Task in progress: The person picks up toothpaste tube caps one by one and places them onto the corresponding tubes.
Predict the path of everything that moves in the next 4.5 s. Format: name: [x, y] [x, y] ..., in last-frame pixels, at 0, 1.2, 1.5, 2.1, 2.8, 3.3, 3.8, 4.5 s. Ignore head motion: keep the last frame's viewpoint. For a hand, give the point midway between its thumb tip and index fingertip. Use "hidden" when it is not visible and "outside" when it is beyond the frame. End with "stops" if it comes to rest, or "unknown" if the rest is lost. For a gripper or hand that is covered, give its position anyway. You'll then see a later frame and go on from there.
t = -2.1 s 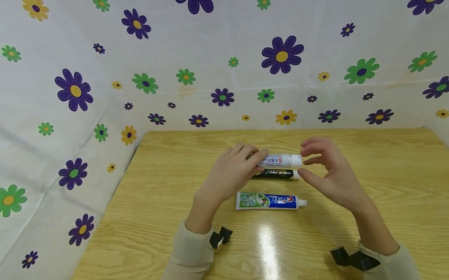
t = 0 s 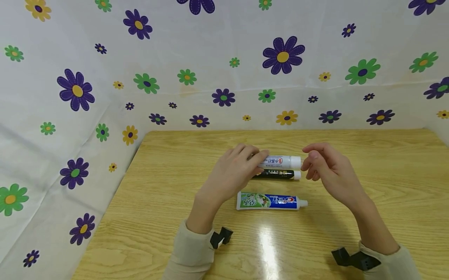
right hand: [295, 152] [287, 162] [288, 160] [290, 158] [292, 154] [287, 164] stops

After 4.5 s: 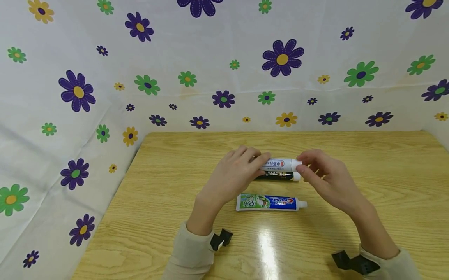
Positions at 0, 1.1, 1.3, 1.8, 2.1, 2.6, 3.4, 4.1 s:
white toothpaste tube: [272, 165] [274, 167] [273, 167] [274, 164] [277, 161] [278, 160] [277, 155] [271, 151]
white toothpaste cap: [297, 165] [299, 167] [297, 167] [299, 164] [302, 162] [304, 161] [308, 148] [295, 151]
left hand: [258, 163] [261, 166] [261, 165] [258, 159] [262, 157] [261, 155] [248, 160] [247, 152]
right hand: [287, 163] [286, 167] [285, 166] [286, 160] [290, 156] [294, 154] [293, 144] [283, 149]

